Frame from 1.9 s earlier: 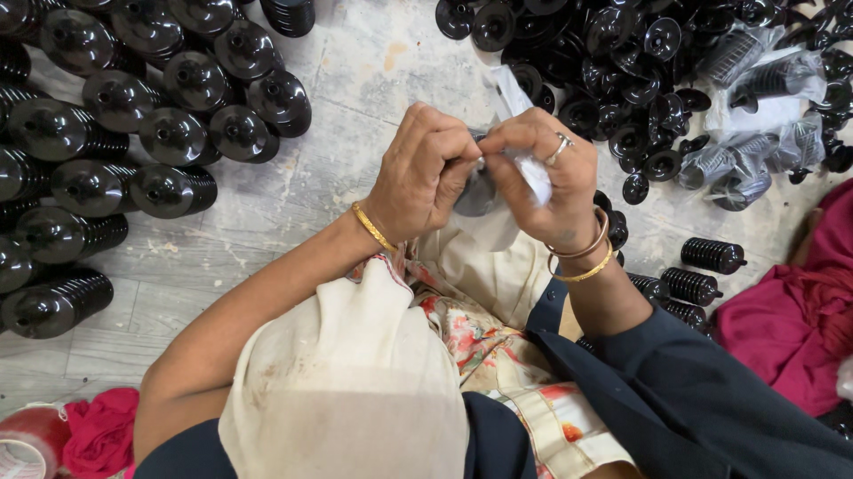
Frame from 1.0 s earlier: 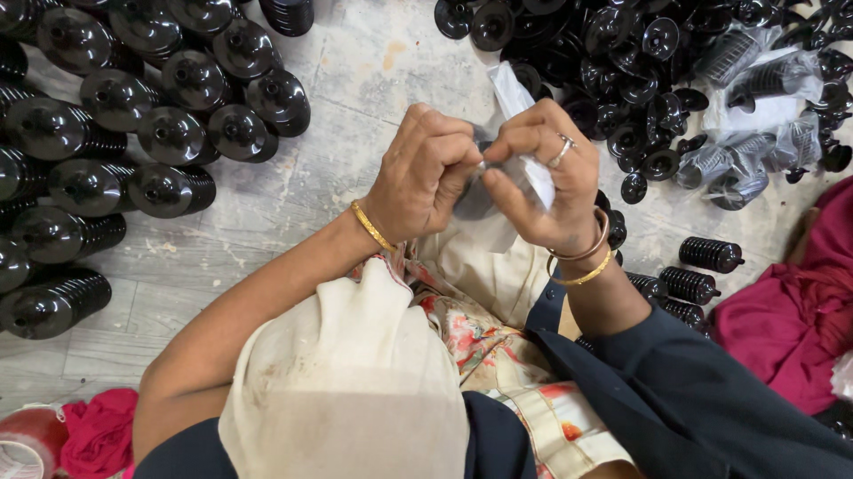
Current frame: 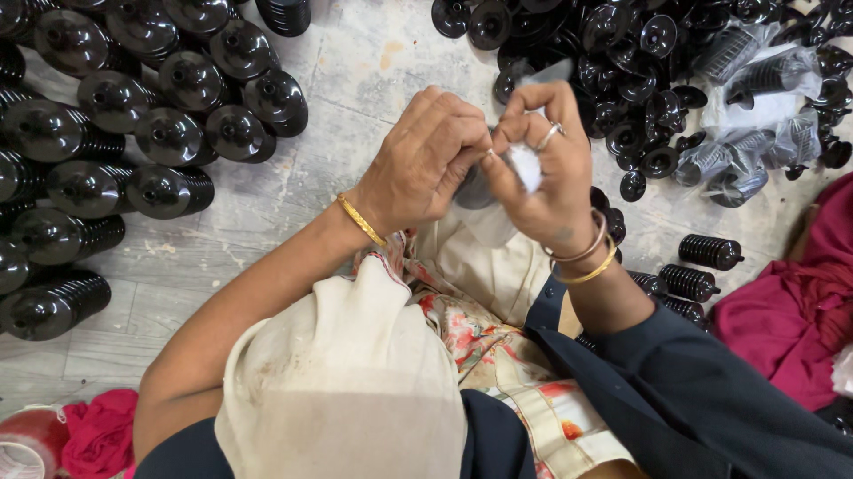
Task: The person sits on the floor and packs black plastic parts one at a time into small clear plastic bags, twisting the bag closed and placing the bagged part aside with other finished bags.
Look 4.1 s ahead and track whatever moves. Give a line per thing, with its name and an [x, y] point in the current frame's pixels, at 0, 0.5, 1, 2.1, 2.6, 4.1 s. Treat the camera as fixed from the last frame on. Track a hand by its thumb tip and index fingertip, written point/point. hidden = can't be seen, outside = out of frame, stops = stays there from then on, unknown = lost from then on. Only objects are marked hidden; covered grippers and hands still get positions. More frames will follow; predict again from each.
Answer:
black ribbed plastic spool: [475, 184] [478, 165] [472, 166] hidden hidden hidden
bunch of clear plastic bags: [517, 173] [531, 151] [513, 193] hidden [554, 104] [636, 264]
small clear plastic bag: [477, 176] [485, 147] [480, 160] hidden hidden hidden
left hand: [482, 151]/[478, 138] [486, 151]/[481, 134] [471, 166]/[482, 148] [446, 147]/[454, 136] [445, 128]/[441, 119] [341, 134]/[320, 144]

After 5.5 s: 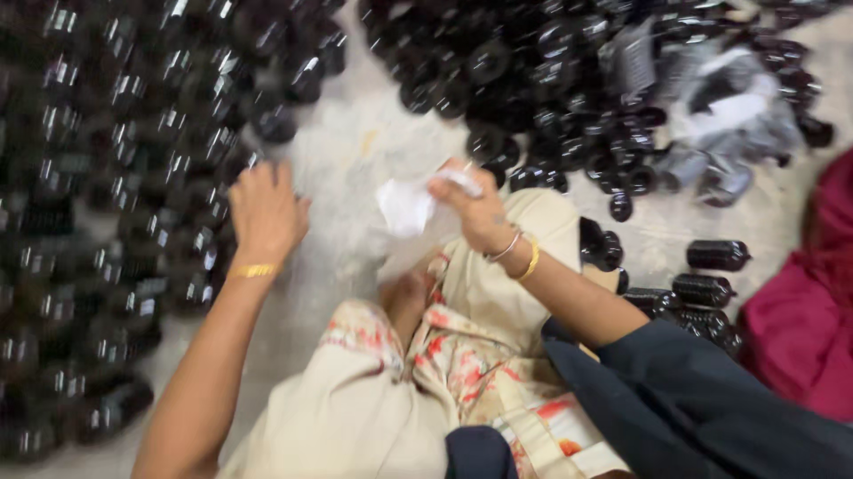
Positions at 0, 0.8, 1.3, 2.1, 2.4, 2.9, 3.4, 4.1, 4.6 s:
black ribbed plastic spool: hidden [311, 220] [303, 225] [303, 225] [303, 225] [303, 225] [303, 225] [303, 225] [333, 247]
bunch of clear plastic bags: [416, 210] [399, 211] [391, 228] [393, 248] [400, 265] [396, 268] [461, 261] [405, 239] [427, 224]
small clear plastic bag: hidden hidden hidden hidden hidden [369, 266] [379, 281] [335, 226] [344, 243]
left hand: [306, 206]/[287, 175] [356, 223]/[326, 186] [387, 228]/[384, 208] [378, 218]/[360, 212] [375, 216]/[361, 216] [359, 242]/[354, 242] [326, 274]/[316, 254] [301, 237]/[292, 224] [320, 260]/[307, 241]
right hand: [430, 185]/[437, 185] [400, 173]/[413, 175] [485, 304]/[495, 212] [392, 204]/[407, 190] [391, 199]/[394, 194] [376, 204]/[377, 218] [424, 240]/[443, 233] [326, 187]/[335, 186] [343, 214]/[350, 210]

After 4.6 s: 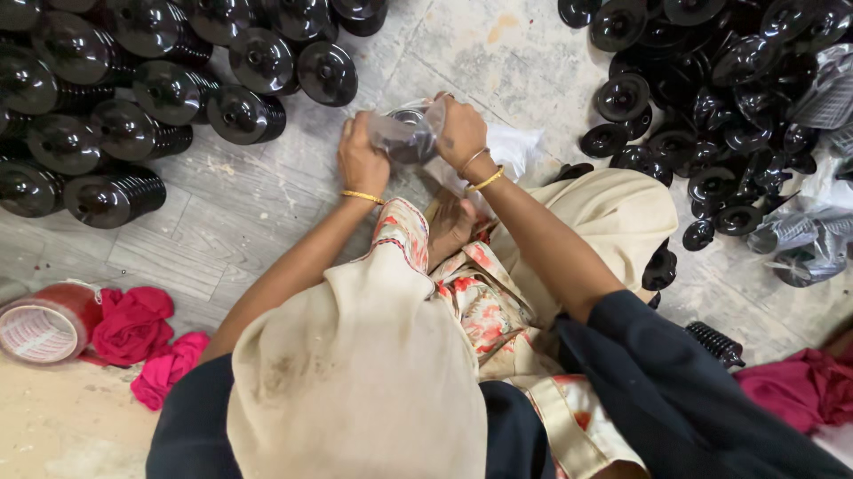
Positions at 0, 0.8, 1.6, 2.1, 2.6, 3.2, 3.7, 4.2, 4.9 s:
black ribbed plastic spool: [408, 136] [526, 196] outside outside outside outside outside outside outside
bunch of clear plastic bags: [500, 157] [624, 144] [769, 310] outside outside [668, 365] [659, 365] [729, 383] [808, 352]
small clear plastic bag: [407, 133] [477, 191] [648, 356] [732, 293] [738, 271] [723, 283] [701, 286] [761, 299] [824, 303]
left hand: [373, 139]/[369, 112] [452, 167]/[472, 161] [573, 347]/[590, 341] [601, 323]/[647, 315] [669, 247]/[719, 253] [668, 373]/[699, 377] [688, 290]/[744, 310] [729, 310]/[766, 313] [767, 321]/[840, 331]
right hand: [422, 102]/[428, 100] [553, 214]/[557, 205] [699, 384]/[745, 376] [736, 338]/[773, 353] [772, 316]/[786, 309] [715, 275]/[701, 257] [694, 280]/[685, 274] [773, 315]/[788, 297] [785, 294]/outside

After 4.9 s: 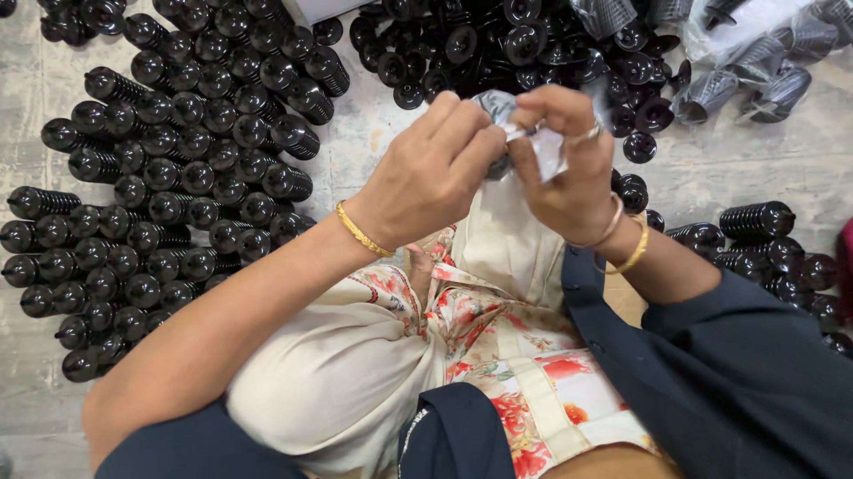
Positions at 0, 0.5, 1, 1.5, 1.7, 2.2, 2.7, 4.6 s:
black ribbed plastic spool: [494, 130] [495, 139] [500, 117] [480, 159] [479, 136] [477, 203] [490, 95] hidden
bunch of clear plastic bags: [549, 153] [538, 208] [546, 146] [524, 188] [514, 200] [558, 212] [572, 101] outside
small clear plastic bag: [497, 125] [495, 134] [503, 112] [484, 159] [482, 136] [480, 190] [489, 92] hidden
left hand: [481, 156]/[493, 132] [481, 173]/[496, 145] [466, 152]/[469, 136] [477, 175]/[481, 162] [470, 140]/[472, 135] [468, 163]/[485, 150] [470, 154]/[488, 126] [298, 152]/[283, 136]
right hand: [510, 135]/[531, 105] [506, 157]/[509, 134] [535, 89]/[551, 87] [496, 140]/[501, 136] [494, 146]/[500, 139] [507, 156]/[508, 105] [502, 135]/[555, 127] outside

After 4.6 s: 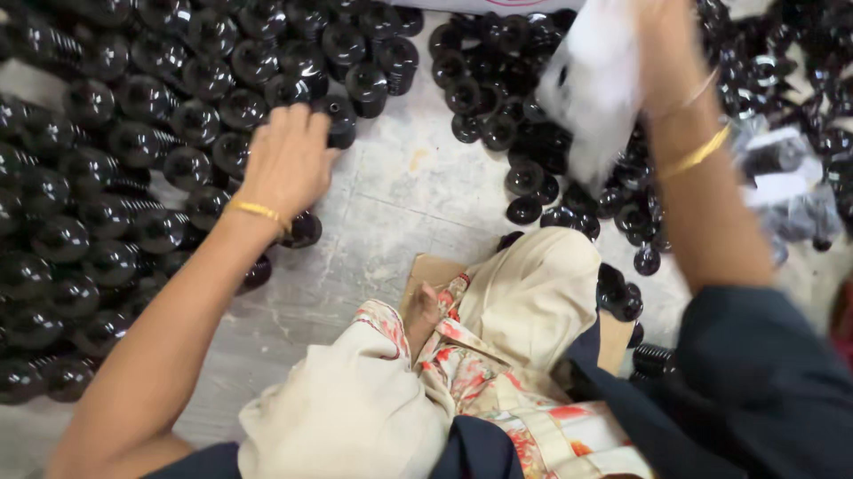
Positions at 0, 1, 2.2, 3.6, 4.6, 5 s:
black ribbed plastic spool: hidden [357, 188] hidden [412, 273] [560, 267] [605, 284]
bunch of clear plastic bags: [596, 87] [477, 198] [442, 271] [478, 256] [779, 229] outside
small clear plastic bag: hidden hidden hidden [409, 272] [586, 269] [638, 287]
left hand: [340, 165]/[330, 141] [357, 203]/[363, 181] [413, 198]/[411, 194] [395, 224]/[401, 231] [539, 285]/[543, 279] [594, 268]/[640, 243]
right hand: [575, 36]/outside [480, 147]/[487, 138] [459, 192]/[469, 209] [410, 213]/[415, 222] [620, 280]/[633, 272] [686, 296]/[704, 279]

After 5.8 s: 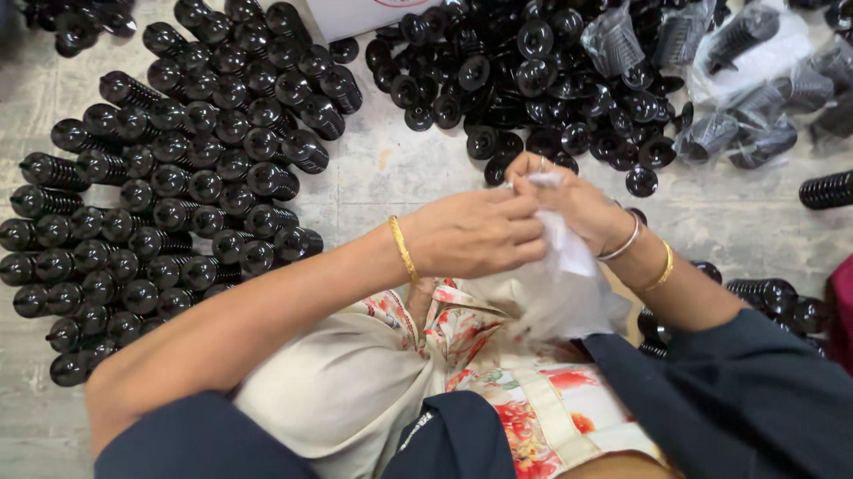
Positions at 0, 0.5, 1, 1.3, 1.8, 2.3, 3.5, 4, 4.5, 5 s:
black ribbed plastic spool: hidden hidden hidden [521, 159] [513, 147] [527, 132] [521, 157] [517, 178] [508, 190] [504, 181]
bunch of clear plastic bags: [566, 279] [548, 285] [527, 248] [523, 243] [531, 224] [608, 166] [556, 221] [550, 254] [545, 268] [536, 262]
small clear plastic bag: hidden hidden hidden [521, 159] [514, 144] [527, 132] [522, 157] [514, 184] [504, 192] [500, 186]
left hand: [518, 251]/[525, 243] [518, 243]/[525, 234] [495, 199]/[519, 174] [506, 189]/[511, 183] [495, 198]/[499, 183] [503, 182]/[507, 168] [505, 203]/[514, 187] [478, 212]/[480, 215] [476, 217]/[481, 222] [472, 230]/[467, 229]
right hand: [525, 187]/[518, 181] [526, 180]/[514, 187] [521, 192]/[520, 188] [526, 185]/[528, 174] [517, 184]/[532, 158] [518, 164]/[539, 142] [534, 181]/[555, 158] [533, 194]/[538, 183] [515, 216]/[512, 205] [511, 224]/[523, 203]

